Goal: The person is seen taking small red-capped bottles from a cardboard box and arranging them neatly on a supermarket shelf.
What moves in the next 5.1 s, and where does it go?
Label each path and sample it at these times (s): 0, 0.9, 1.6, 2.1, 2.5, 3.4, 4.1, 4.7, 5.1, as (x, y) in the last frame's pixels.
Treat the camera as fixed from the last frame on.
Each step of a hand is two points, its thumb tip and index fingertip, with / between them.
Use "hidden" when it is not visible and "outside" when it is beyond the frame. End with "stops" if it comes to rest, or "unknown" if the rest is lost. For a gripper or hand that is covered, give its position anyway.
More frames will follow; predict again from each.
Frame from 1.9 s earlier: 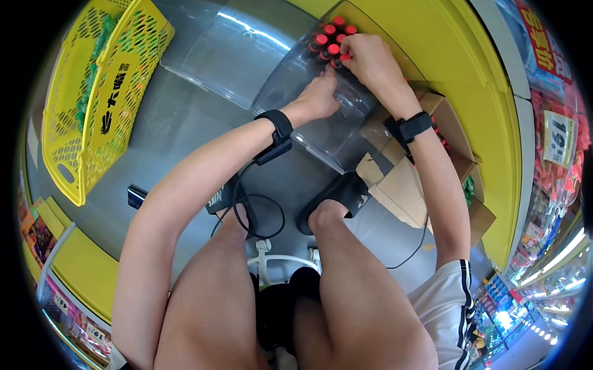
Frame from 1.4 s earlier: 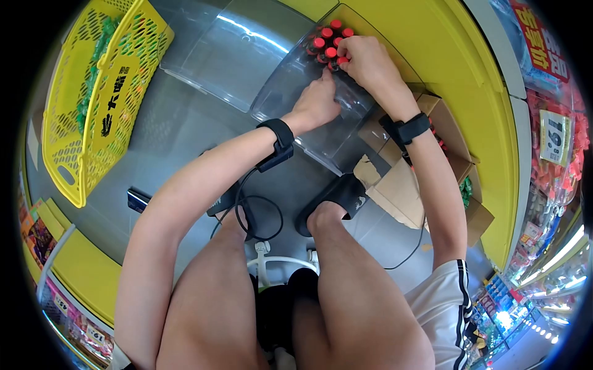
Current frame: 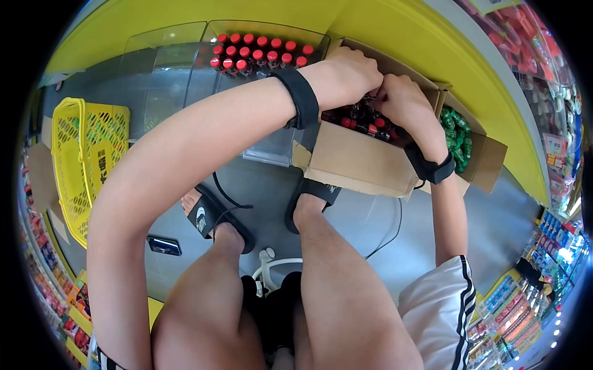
small red-capped cola bottle: hidden hidden (360, 81) (367, 83) (373, 85) (383, 85) (344, 59) (262, 74) (251, 71)
left hand: (352, 82)/(359, 83) (346, 76)/(348, 75) (358, 76)/(359, 67) (371, 79)/(359, 69) (366, 87)/(356, 78) (360, 87)/(365, 71) (319, 70)/(316, 51) (263, 86)/(254, 67) (250, 83)/(242, 75)
right hand: (376, 102)/(377, 93) (356, 113)/(362, 98) (360, 106)/(366, 93) (366, 94)/(370, 83) (377, 79)/(374, 75) (399, 81)/(395, 77) (375, 55)/(369, 46) (272, 62)/(273, 51) (253, 66)/(251, 58)

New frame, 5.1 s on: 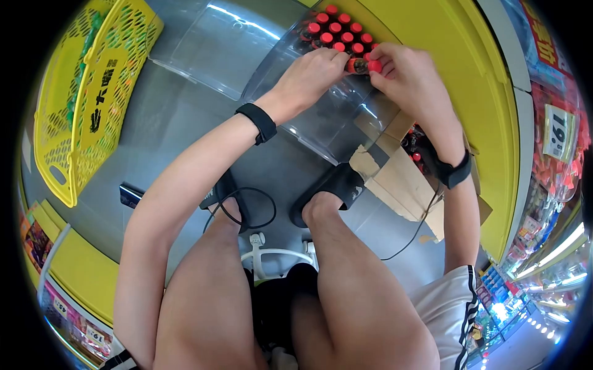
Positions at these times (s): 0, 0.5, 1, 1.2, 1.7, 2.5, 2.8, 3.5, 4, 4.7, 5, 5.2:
small red-capped cola bottle: (361, 66) (351, 71) (349, 64) stops
left hand: (346, 72)/(342, 60) (339, 79)/(332, 75) (343, 72)/(335, 67) (339, 73)/(329, 69) (338, 77)/(329, 70) (336, 84)/(334, 78) (330, 87)/(331, 77) (328, 87)/(336, 68) (334, 91)/(341, 77) (426, 123)/(424, 120) (429, 119)/(432, 120) (426, 117)/(424, 119)
right hand: (375, 67)/(375, 57) (360, 69)/(356, 58) (357, 61)/(355, 49) (355, 60)/(354, 48) (353, 59)/(353, 48) (351, 57)/(355, 47) (349, 56)/(353, 47) (349, 59)/(355, 47) (371, 67)/(378, 57) (438, 130)/(440, 123) (436, 129)/(435, 119) (435, 130)/(434, 119)

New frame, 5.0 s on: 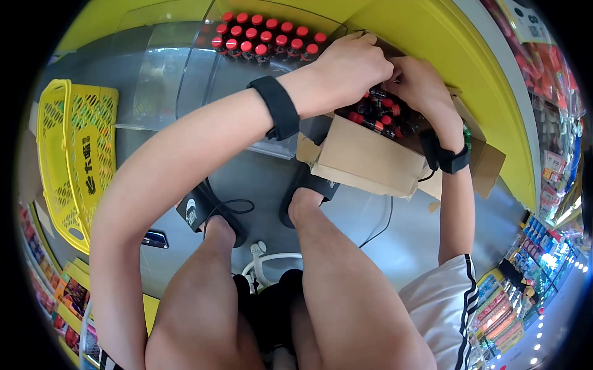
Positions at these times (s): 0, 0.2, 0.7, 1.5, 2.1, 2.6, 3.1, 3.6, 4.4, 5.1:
small red-capped cola bottle: hidden hidden hidden hidden (377, 82) (334, 90) (305, 88) (315, 96) (286, 91) (273, 72)
left hand: (363, 70)/(368, 70) (365, 71)/(364, 73) (359, 73)/(356, 76) (366, 74)/(367, 77) (353, 79)/(361, 66) (303, 94)/(310, 74) (286, 85)/(293, 64) (303, 103)/(308, 81) (294, 99)/(287, 74) (268, 79)/(266, 67)
right hand: (389, 80)/(384, 68) (391, 81)/(385, 69) (390, 78)/(387, 72) (383, 86)/(381, 74) (390, 93)/(390, 75) (360, 102)/(360, 84) (327, 109)/(336, 92) (325, 113)/(329, 90) (295, 91)/(291, 77) (275, 65)/(274, 57)

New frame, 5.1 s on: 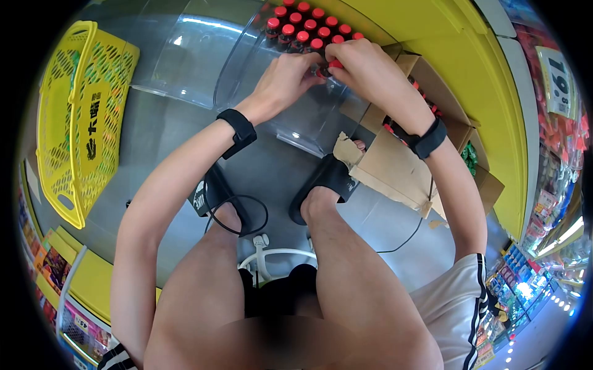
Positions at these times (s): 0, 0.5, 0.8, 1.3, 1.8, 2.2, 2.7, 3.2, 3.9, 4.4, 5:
small red-capped cola bottle: (328, 69) (327, 65) (328, 63) (329, 59) stops
left hand: (321, 75)/(320, 63) (318, 69)/(321, 54) (321, 70)/(318, 58) (319, 79)/(313, 66) (320, 79)/(320, 66) (308, 78)/(316, 64) (309, 76)/(317, 58) (308, 77)/(318, 63) (312, 79)/(316, 69) (311, 81)/(316, 70) (401, 90)/(398, 82)
right hand: (334, 64)/(336, 56) (330, 62)/(332, 53) (334, 62)/(335, 52) (333, 56)/(333, 45) (330, 49)/(333, 43) (330, 54)/(331, 40) (333, 54)/(334, 42) (336, 54)/(335, 43) (334, 54)/(334, 42) (334, 47)/(334, 28) (421, 76)/(423, 69)

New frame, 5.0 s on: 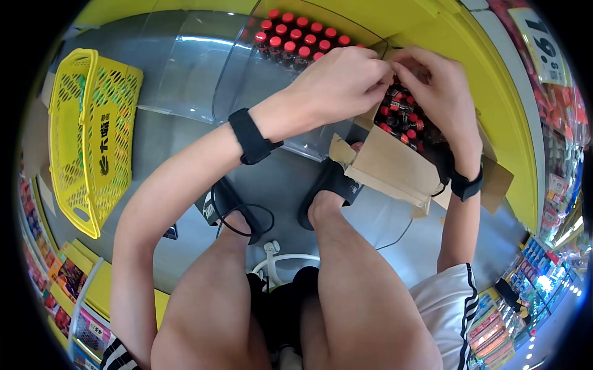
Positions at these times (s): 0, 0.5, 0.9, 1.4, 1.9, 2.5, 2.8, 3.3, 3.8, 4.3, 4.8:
small red-capped cola bottle: hidden hidden hidden hidden (422, 106) (421, 107) (420, 104) (425, 102) (425, 103) (422, 104) (394, 88)
left hand: (383, 84)/(380, 77) (405, 96)/(412, 93) (388, 100)/(388, 101) (386, 100)/(384, 102) (397, 105)/(397, 103) (410, 106)/(413, 95) (410, 104)/(415, 97) (411, 106)/(414, 98) (403, 108)/(403, 104) (404, 110)/(412, 87) (378, 96)/(381, 73)
right hand: (400, 67)/(402, 59) (414, 101)/(419, 93) (409, 107)/(406, 95) (413, 106)/(410, 94) (421, 112)/(418, 97) (424, 105)/(421, 97) (423, 102)/(422, 97) (418, 104)/(421, 97) (434, 101)/(433, 97) (440, 99)/(438, 95) (419, 86)/(420, 75)

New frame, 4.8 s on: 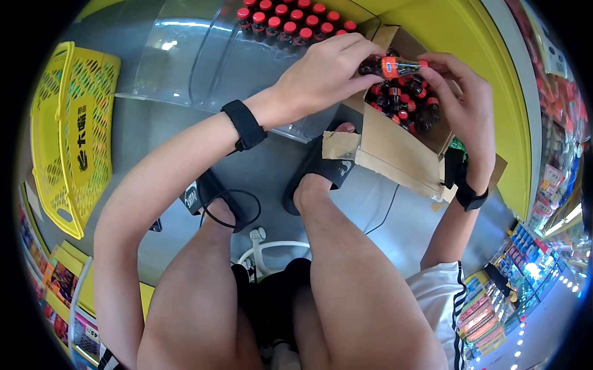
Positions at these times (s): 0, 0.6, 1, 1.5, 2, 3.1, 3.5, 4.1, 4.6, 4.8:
small red-capped cola bottle: (393, 67) (330, 63) (316, 52) (319, 51) (316, 52) (316, 49) stops
left hand: (374, 74)/(379, 51) (319, 68)/(320, 49) (316, 59)/(314, 44) (316, 59)/(305, 51) (316, 62)/(309, 53) (310, 63)/(306, 55) (303, 65)/(310, 52) (295, 63)/(311, 47) stops
right hand: (421, 66)/(421, 56) (342, 65)/(350, 55) (323, 48)/(335, 41) (328, 44)/(335, 42) (319, 45)/(325, 36) (319, 42)/(322, 32) (320, 39)/(322, 30) stops

